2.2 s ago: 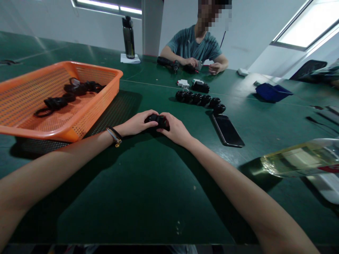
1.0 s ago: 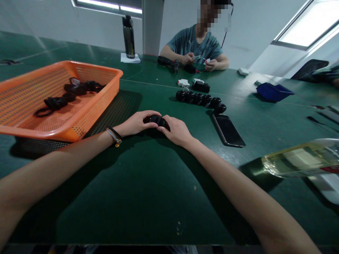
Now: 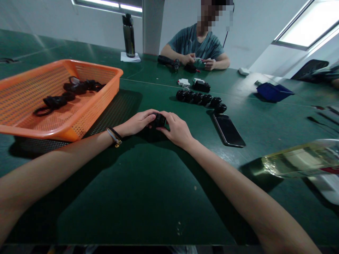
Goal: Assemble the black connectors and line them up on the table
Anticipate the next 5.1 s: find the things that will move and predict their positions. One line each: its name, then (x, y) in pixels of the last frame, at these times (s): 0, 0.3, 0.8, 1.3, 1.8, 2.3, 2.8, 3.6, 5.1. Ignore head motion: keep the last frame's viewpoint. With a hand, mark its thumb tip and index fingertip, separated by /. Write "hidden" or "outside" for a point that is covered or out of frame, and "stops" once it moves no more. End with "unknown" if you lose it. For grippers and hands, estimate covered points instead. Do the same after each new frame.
left hand: (158, 118)/(160, 116) (159, 120)/(158, 120) (161, 120)/(159, 120) (161, 121)/(158, 119) (161, 126)/(159, 119) (164, 124)/(160, 117) (163, 124)/(159, 117) (162, 120)/(159, 127) (162, 125)/(159, 122)
right hand: (157, 128)/(157, 115) (157, 127)/(158, 116) (158, 127)/(159, 117) (158, 125)/(159, 119) (158, 128)/(159, 116) (160, 124)/(161, 115) (160, 122)/(161, 117) (162, 128)/(162, 115) (162, 119)/(161, 120)

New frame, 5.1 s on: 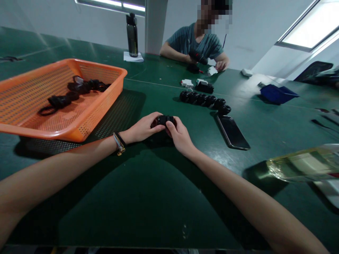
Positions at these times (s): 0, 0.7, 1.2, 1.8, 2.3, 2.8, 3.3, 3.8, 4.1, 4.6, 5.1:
left hand: (167, 126)/(163, 123) (170, 123)/(164, 127) (170, 127)/(163, 123) (164, 121)/(164, 123) (170, 126)/(164, 126) (169, 127)/(165, 123) (167, 126)/(163, 123) (164, 119)/(161, 130) (169, 122)/(164, 128) (168, 125)/(165, 125) (169, 127)/(164, 123)
right hand: (167, 121)/(165, 121) (168, 123)/(167, 118) (168, 122)/(165, 121) (162, 126)/(165, 120) (166, 128)/(166, 117) (167, 123)/(166, 119) (166, 121)/(165, 122) (164, 128)/(165, 117) (166, 130)/(168, 117) (167, 125)/(167, 118) (168, 123)/(164, 120)

